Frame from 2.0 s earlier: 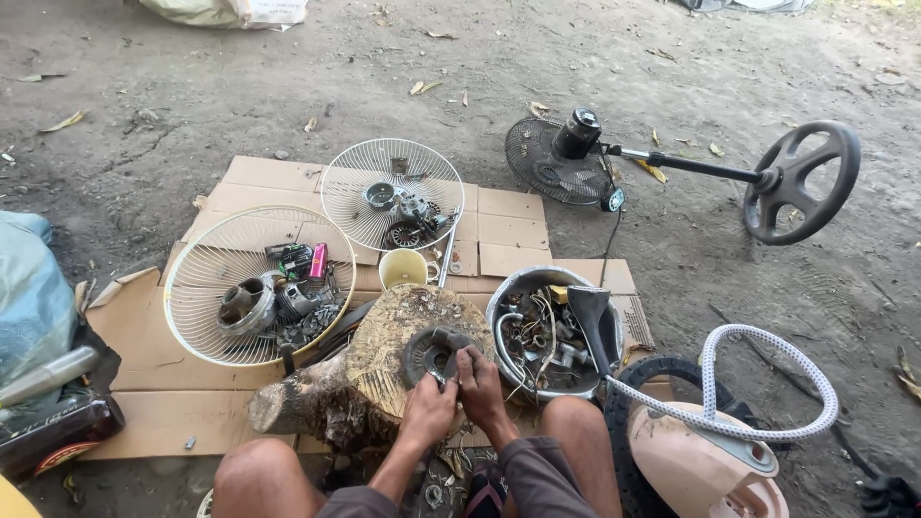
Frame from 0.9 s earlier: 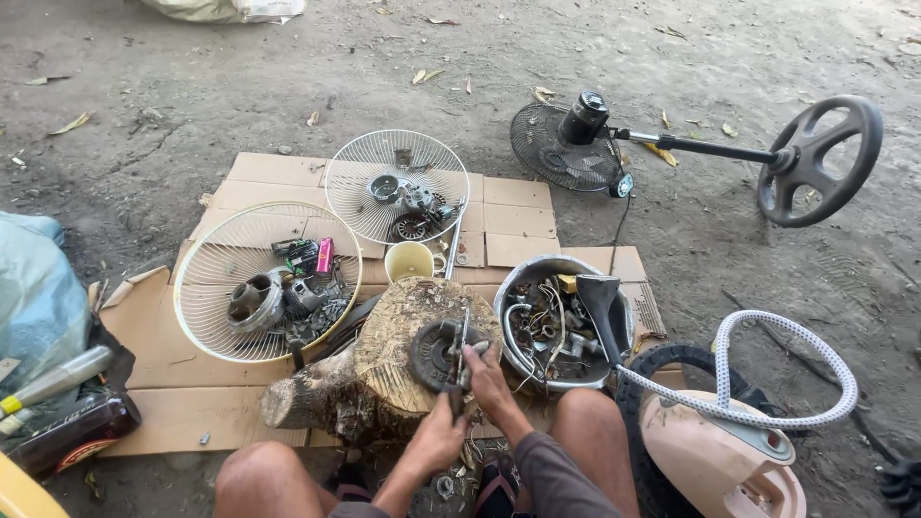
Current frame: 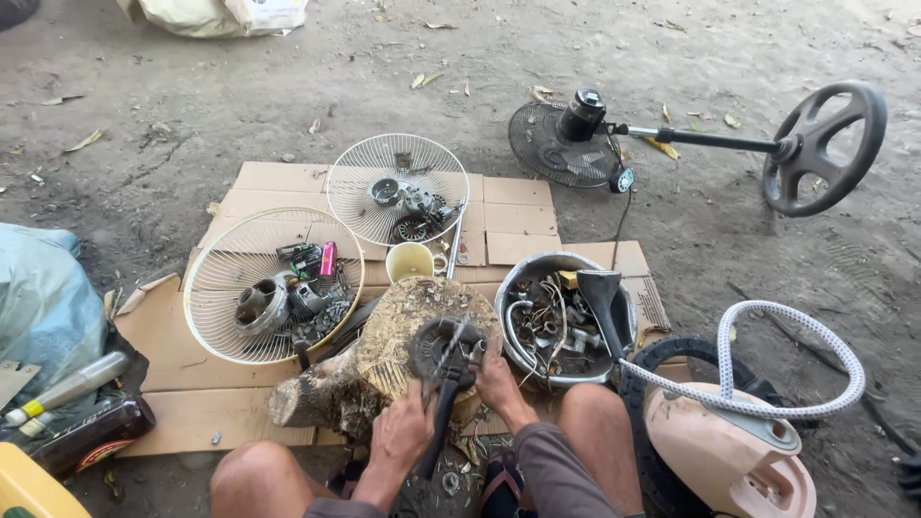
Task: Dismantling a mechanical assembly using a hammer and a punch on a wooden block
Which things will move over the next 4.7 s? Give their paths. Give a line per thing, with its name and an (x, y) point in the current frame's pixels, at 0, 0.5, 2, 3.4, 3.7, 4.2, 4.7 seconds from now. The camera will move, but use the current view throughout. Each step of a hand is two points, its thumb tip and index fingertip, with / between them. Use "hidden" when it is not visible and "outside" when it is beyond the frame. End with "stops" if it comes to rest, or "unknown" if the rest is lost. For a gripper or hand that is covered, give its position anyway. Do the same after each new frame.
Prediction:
black-handled metal file: (443, 360) (447, 367) (445, 370) (437, 367) (451, 372) (452, 379) (447, 372)
small metal faucet fitting: (473, 353) (472, 357) (468, 361) (461, 362) (466, 361) (464, 365) (460, 370)
left hand: (435, 394)/(424, 399) (443, 393)/(436, 379) (422, 394)/(423, 409) (407, 406)/(409, 393) (439, 396)/(428, 382) (442, 397)/(436, 395) (445, 396)/(432, 376)
right hand: (475, 361)/(491, 317) (487, 348)/(459, 375) (466, 369)/(471, 357) (468, 362)/(470, 357) (470, 367)/(470, 349) (472, 367)/(473, 363) (474, 368)/(468, 359)

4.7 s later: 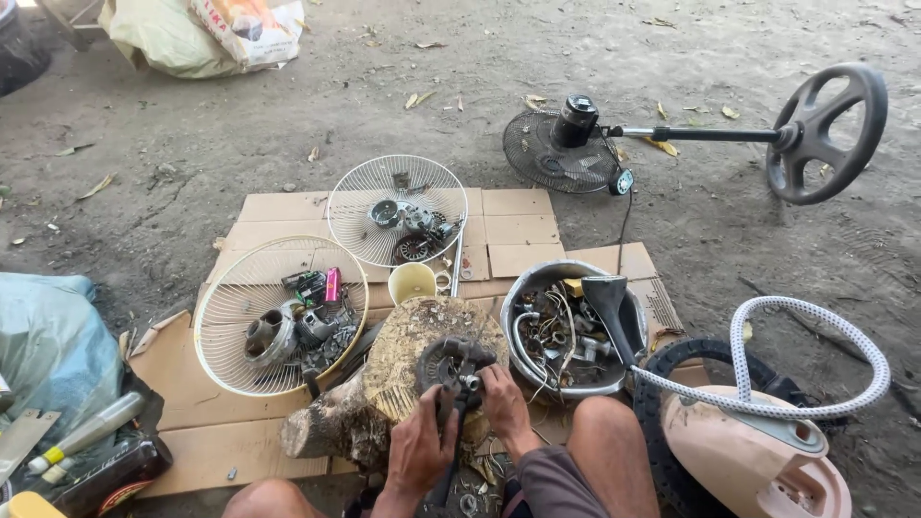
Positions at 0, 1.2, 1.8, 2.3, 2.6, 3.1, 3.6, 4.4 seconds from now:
black-handled metal file: (455, 386) (436, 399) (434, 390) (444, 388) (438, 352) (464, 365) (443, 375) (403, 352)
small metal faucet fitting: (471, 383) (473, 369) (477, 370) (479, 365) (475, 357) (472, 389) (457, 398) (469, 372)
left hand: (454, 410)/(440, 390) (406, 439)/(397, 444) (410, 422)/(402, 424) (419, 419)/(413, 417) (434, 406)/(422, 391) (463, 398)/(455, 368) (442, 400)/(437, 384) (416, 378)/(406, 369)
right hand: (484, 380)/(478, 371) (479, 377)/(478, 365) (480, 375)/(480, 361) (481, 373)/(479, 364) (473, 370)/(474, 345) (472, 368)/(465, 370) (460, 391)/(468, 403) (466, 378)/(459, 385)

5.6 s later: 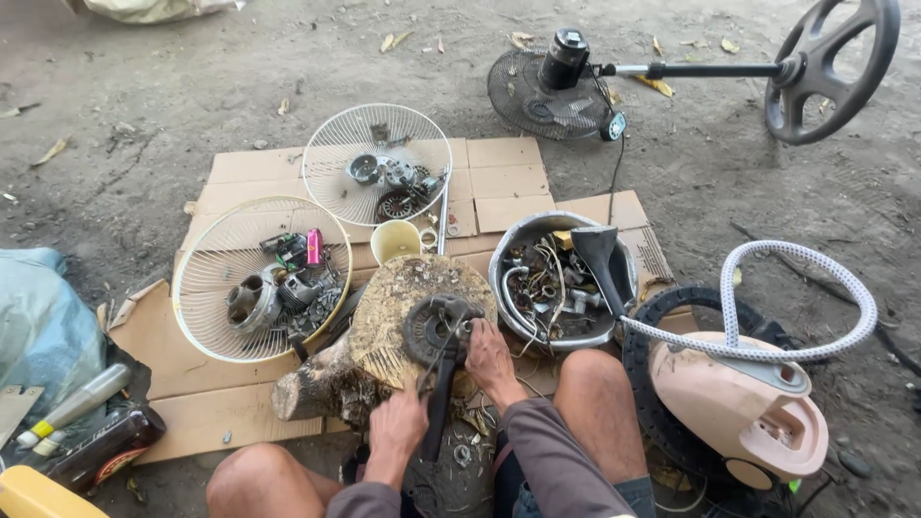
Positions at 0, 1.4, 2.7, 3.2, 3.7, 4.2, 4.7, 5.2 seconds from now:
black-handled metal file: (436, 360) (433, 355) (423, 351) (416, 347) (428, 343) (420, 317) (432, 342) (438, 360)
small metal faucet fitting: (466, 328) (463, 329) (457, 332) (460, 331) (461, 329) (516, 283) (478, 252) (478, 264)
left hand: (420, 393)/(407, 376) (410, 398)/(402, 369) (412, 390)/(404, 386) (408, 385)/(399, 388) (418, 384)/(410, 372) (416, 355)/(405, 349) (423, 372)/(403, 358) (427, 387)/(411, 375)
right hand: (471, 336)/(470, 327) (464, 335)/(466, 326) (463, 341)/(463, 332) (466, 341)/(465, 330) (458, 341)/(457, 331) (500, 279)/(499, 289) (474, 267)/(473, 256) (478, 279)/(473, 243)

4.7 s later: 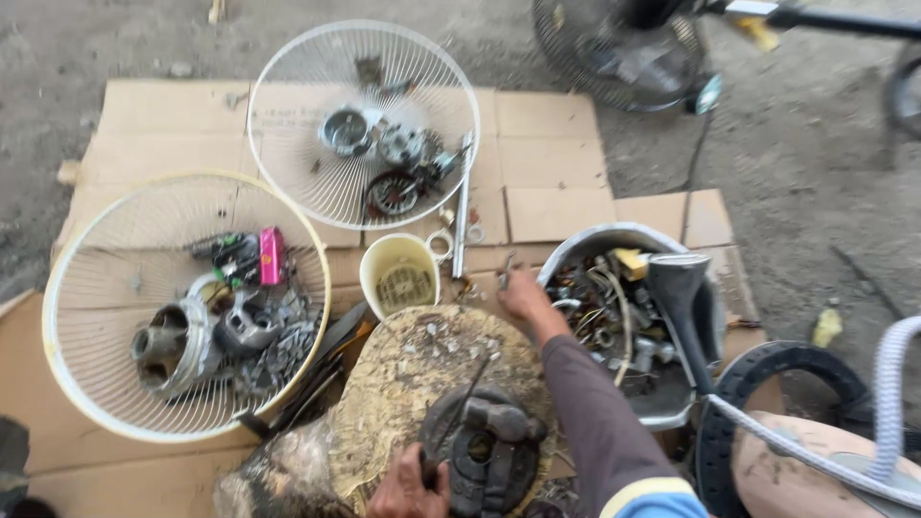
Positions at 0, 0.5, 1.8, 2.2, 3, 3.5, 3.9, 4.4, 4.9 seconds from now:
black-handled metal file: (453, 419) (459, 433) (471, 396) (290, 345) (343, 398) (455, 379) (470, 402) (475, 414) (483, 426)
small metal faucet fitting: (508, 273) (505, 284) (514, 491) (529, 469) (536, 458) (530, 461) (523, 461) (523, 468) (511, 483)
left hand: (440, 462)/(415, 445) (444, 473)/(422, 453) (485, 464)/(482, 457) (312, 390)/(307, 393) (371, 459)/(345, 443) (442, 448)/(437, 416) (517, 469)/(494, 451) (519, 483)/(513, 480) (401, 422)/(415, 418)
right hand: (503, 295)/(500, 276) (505, 306)/(500, 255) (503, 510)/(485, 497) (543, 424)/(524, 455) (547, 425)/(534, 428) (534, 438)/(520, 418) (530, 433)/(511, 425) (530, 454)/(506, 449) (515, 440)/(502, 444)

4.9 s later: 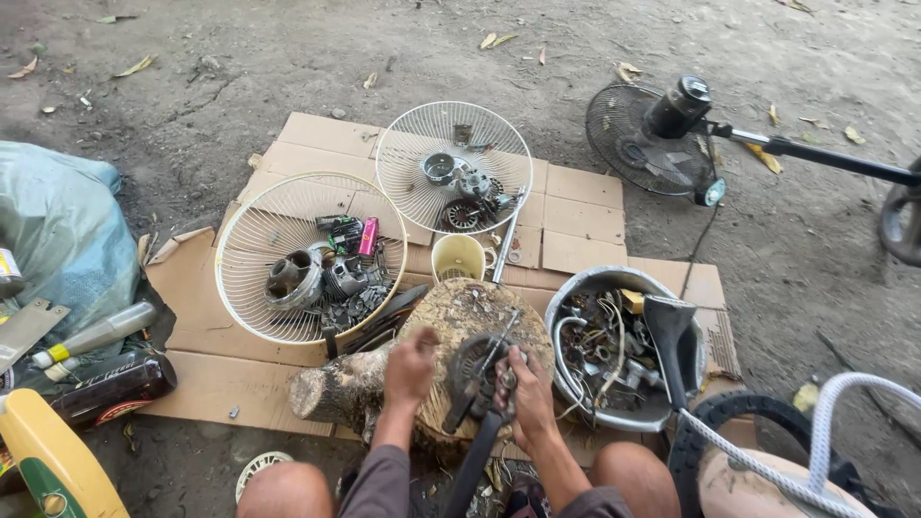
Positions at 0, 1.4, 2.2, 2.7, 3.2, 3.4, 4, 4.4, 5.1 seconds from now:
small metal faucet fitting: (507, 381) (514, 386) (508, 376) (489, 367) (493, 367) (505, 352) (520, 347) (527, 374) (530, 378)
orange-handled pliers: hidden (420, 307) (407, 280) (408, 282) (408, 285) (409, 286) (438, 281) (464, 347) (495, 371)
left hand: (434, 335)/(443, 341) (398, 327)/(399, 325) (402, 285)/(405, 279) (409, 305)/(412, 300) (407, 326)/(402, 329) (415, 282)/(394, 295) (440, 346)/(433, 277) (466, 379)/(472, 357) (470, 410)/(505, 365)
right hand: (516, 351)/(506, 353) (511, 351)/(499, 355) (498, 354)/(493, 360) (479, 351)/(476, 356) (485, 354)/(485, 349) (502, 333)/(501, 324) (537, 323)/(523, 325) (547, 345)/(529, 345) (547, 344)/(531, 354)

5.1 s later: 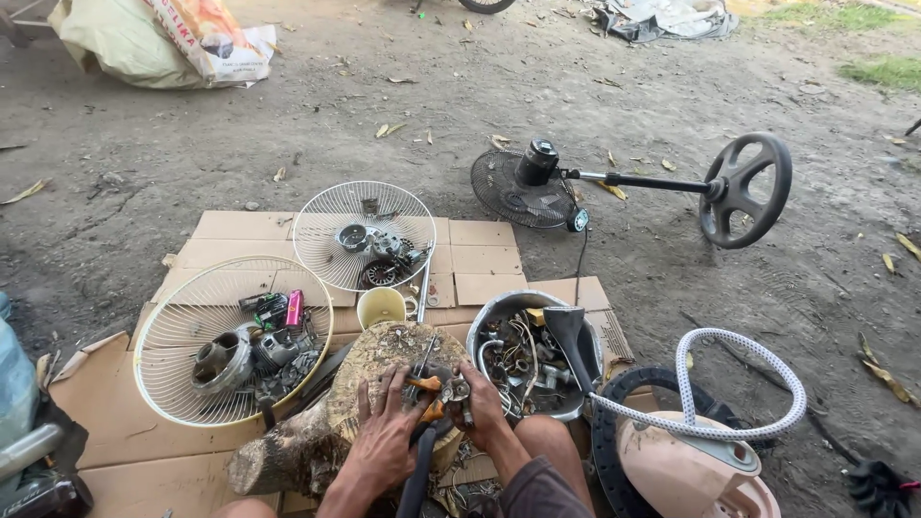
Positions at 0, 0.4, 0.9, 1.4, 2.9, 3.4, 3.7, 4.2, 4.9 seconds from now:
orange-handled pliers: (429, 397) (436, 408) (434, 411) (434, 412) (439, 427) (373, 415) (373, 412) (372, 416) (372, 421)
left hand: (414, 441)/(435, 387) (411, 462)/(435, 403) (443, 449)/(440, 409) (449, 442)/(433, 413) (441, 467)/(425, 400) (371, 430)/(366, 413) (375, 435)/(365, 407) (415, 426)/(393, 416) (370, 415)/(351, 397)
right hand: (467, 362)/(456, 374) (458, 375)/(449, 389) (465, 365)/(452, 385) (469, 366)/(454, 378) (472, 368)/(454, 383) (483, 365)/(466, 370) (455, 396)/(459, 386) (442, 421)/(453, 410) (440, 422)/(451, 412)

